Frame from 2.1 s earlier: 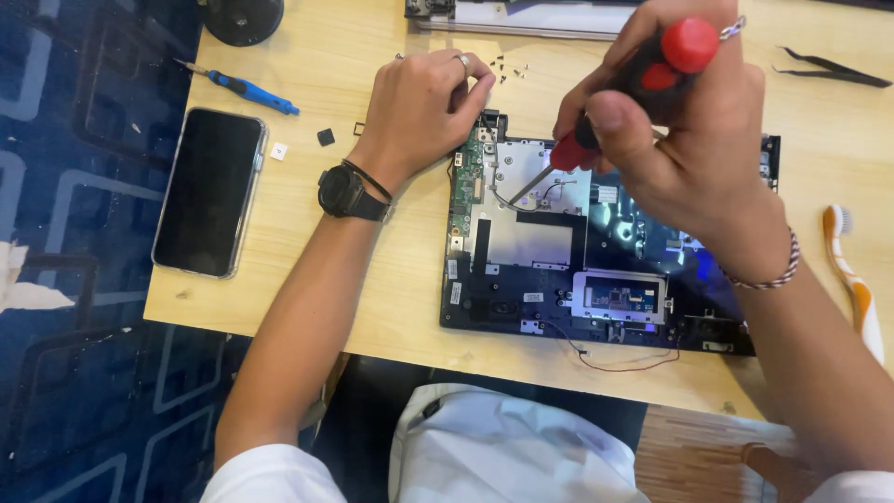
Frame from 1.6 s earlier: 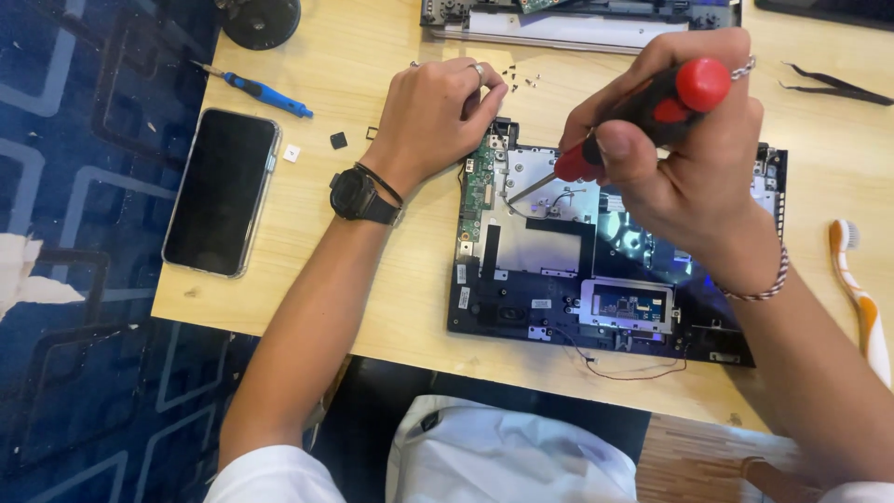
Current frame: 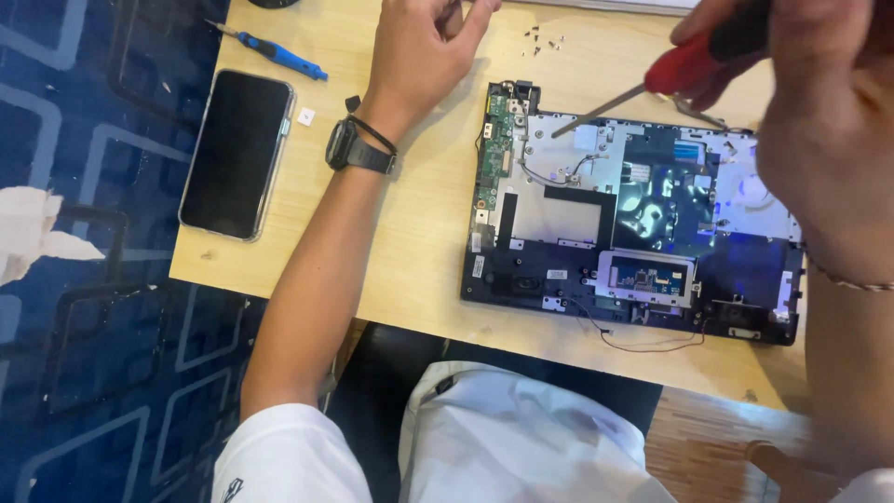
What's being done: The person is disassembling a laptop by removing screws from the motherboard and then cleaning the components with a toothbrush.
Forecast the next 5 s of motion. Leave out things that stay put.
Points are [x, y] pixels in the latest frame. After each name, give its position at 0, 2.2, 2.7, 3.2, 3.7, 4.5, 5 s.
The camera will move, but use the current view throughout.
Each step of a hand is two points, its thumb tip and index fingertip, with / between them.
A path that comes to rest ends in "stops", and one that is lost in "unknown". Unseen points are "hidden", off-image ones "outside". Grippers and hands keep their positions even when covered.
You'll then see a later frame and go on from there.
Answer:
red and black screwdriver: [684, 67] outside [889, 220] [823, 216] stops
orange and white toothbrush: outside outside outside [886, 275] [879, 269] outside [887, 80]
green laptop motherboard: outside outside outside outside outside [710, 5] [707, 17]
left hand: outside/[455, 42] [535, 316]/[526, 252] unknown
right hand: outside/[701, 22] outside [880, 261]/outside outside [885, 262]/[885, 263] [855, 41]/[866, 24] [857, 43]/[831, 49]

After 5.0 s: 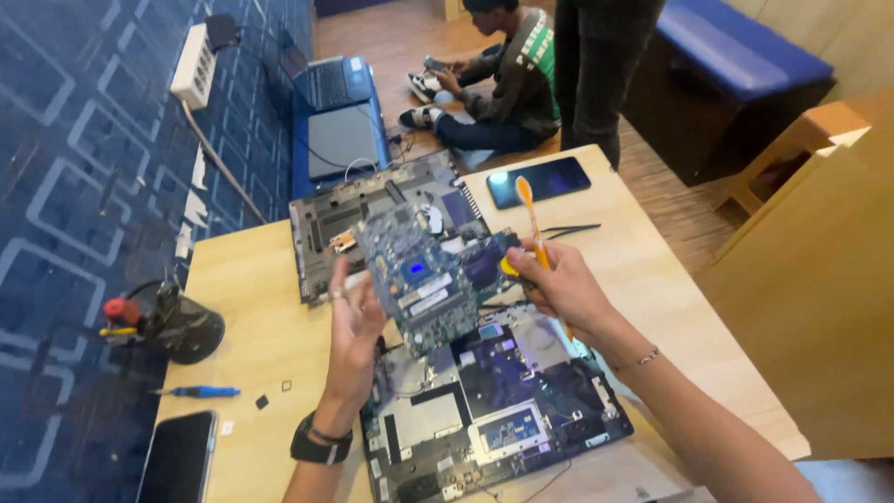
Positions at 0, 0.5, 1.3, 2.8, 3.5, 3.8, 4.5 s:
orange and white toothbrush: [542, 257] [508, 300] [483, 316] [461, 348] [464, 353] [468, 323] [475, 317]
green laptop motherboard: [430, 272] [400, 282] [400, 281] [398, 280] [394, 279] [383, 278] [381, 279]
left hand: [374, 302]/[339, 259] [379, 292]/[405, 276] [387, 305]/[405, 287] [376, 308]/[394, 294] stops
right hand: [509, 252]/[509, 254] [492, 306]/[498, 297] [473, 328]/[474, 323] [444, 355]/[444, 353] [449, 364]/[443, 368] [459, 333]/[452, 332] [467, 329]/[467, 325]

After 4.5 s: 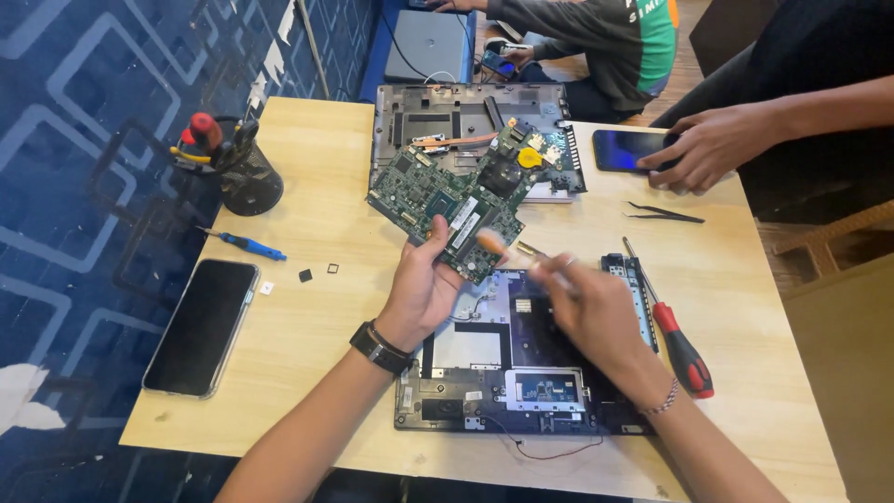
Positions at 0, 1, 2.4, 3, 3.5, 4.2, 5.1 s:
orange and white toothbrush: [545, 271] [553, 270] [597, 251] [562, 264] [549, 259] [591, 240] [586, 225]
green laptop motherboard: [462, 198] [464, 201] [490, 220] [483, 223] [483, 214] [480, 221] [469, 209]
left hand: [440, 216]/[463, 218] [443, 210]/[468, 208] [471, 227]/[490, 224] [468, 226]/[477, 222] [476, 222]/[482, 222] [460, 222]/[469, 223] [451, 209]/[469, 211]
right hand: [538, 280]/[540, 276] [547, 275]/[551, 273] [590, 251]/[595, 250] [568, 265]/[565, 263] [556, 273]/[545, 257] [591, 248]/[604, 245] [601, 251]/[590, 239]

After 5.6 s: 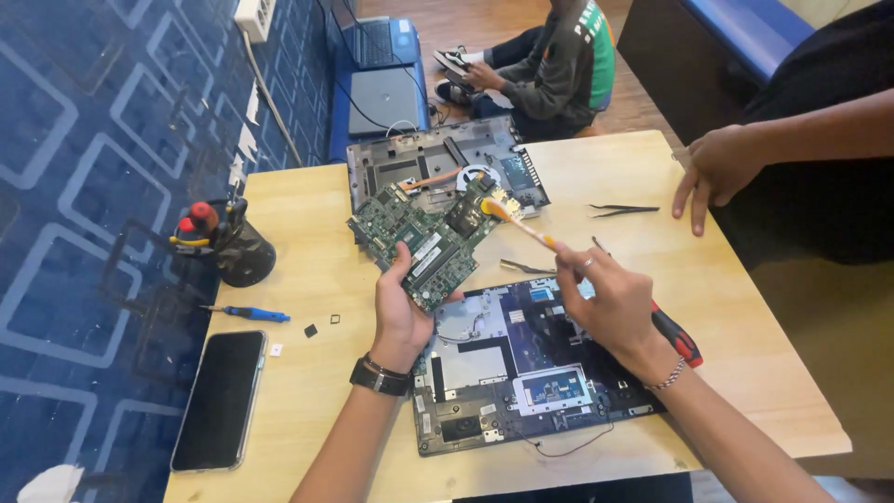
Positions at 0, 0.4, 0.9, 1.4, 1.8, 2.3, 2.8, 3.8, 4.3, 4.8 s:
orange and white toothbrush: [550, 245] [562, 254] [584, 235] [587, 276] [581, 267] [588, 271] [606, 248] [565, 252] [548, 268] [555, 264]
green laptop motherboard: [427, 238] [419, 237] [435, 247] [445, 249] [445, 251] [445, 258] [450, 263] [480, 299] [480, 304] [488, 306]
left hand: [401, 239]/[438, 245] [386, 230]/[413, 245] [402, 224]/[400, 251] [414, 229]/[411, 258] [418, 230]/[427, 266] [421, 238]/[418, 265] [426, 243]/[420, 276] [471, 276]/[460, 306] [471, 283]/[461, 309] [468, 284]/[460, 302]
right hand: [564, 262]/[556, 256] [572, 264]/[566, 259] [594, 240]/[590, 240] [586, 272]/[598, 262] [589, 262]/[598, 253] [595, 267]/[598, 271] [612, 247]/[624, 252] [571, 259]/[588, 260] [558, 271]/[578, 270] [558, 269]/[577, 269]

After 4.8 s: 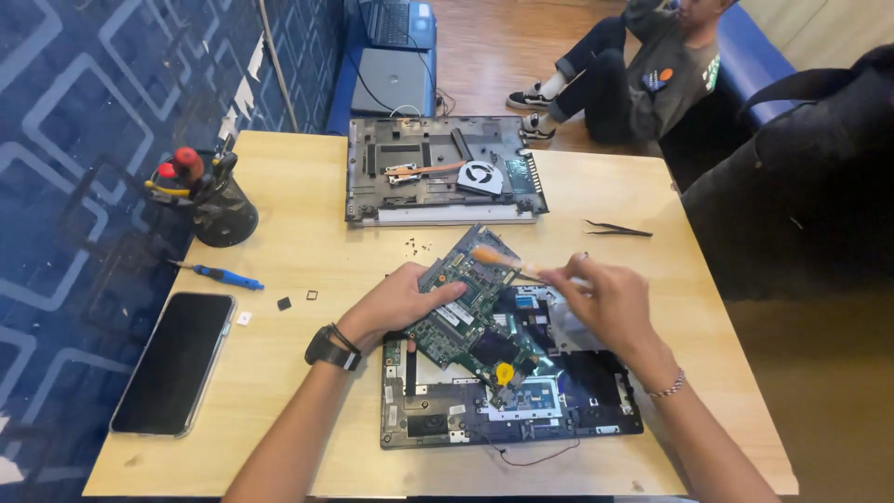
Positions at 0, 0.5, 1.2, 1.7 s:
orange and white toothbrush: [545, 275] [529, 275] [528, 265] [519, 265]
right hand: [548, 281]/[566, 283] [537, 282]/[556, 287] [531, 272]/[551, 280] [518, 272]/[550, 289]

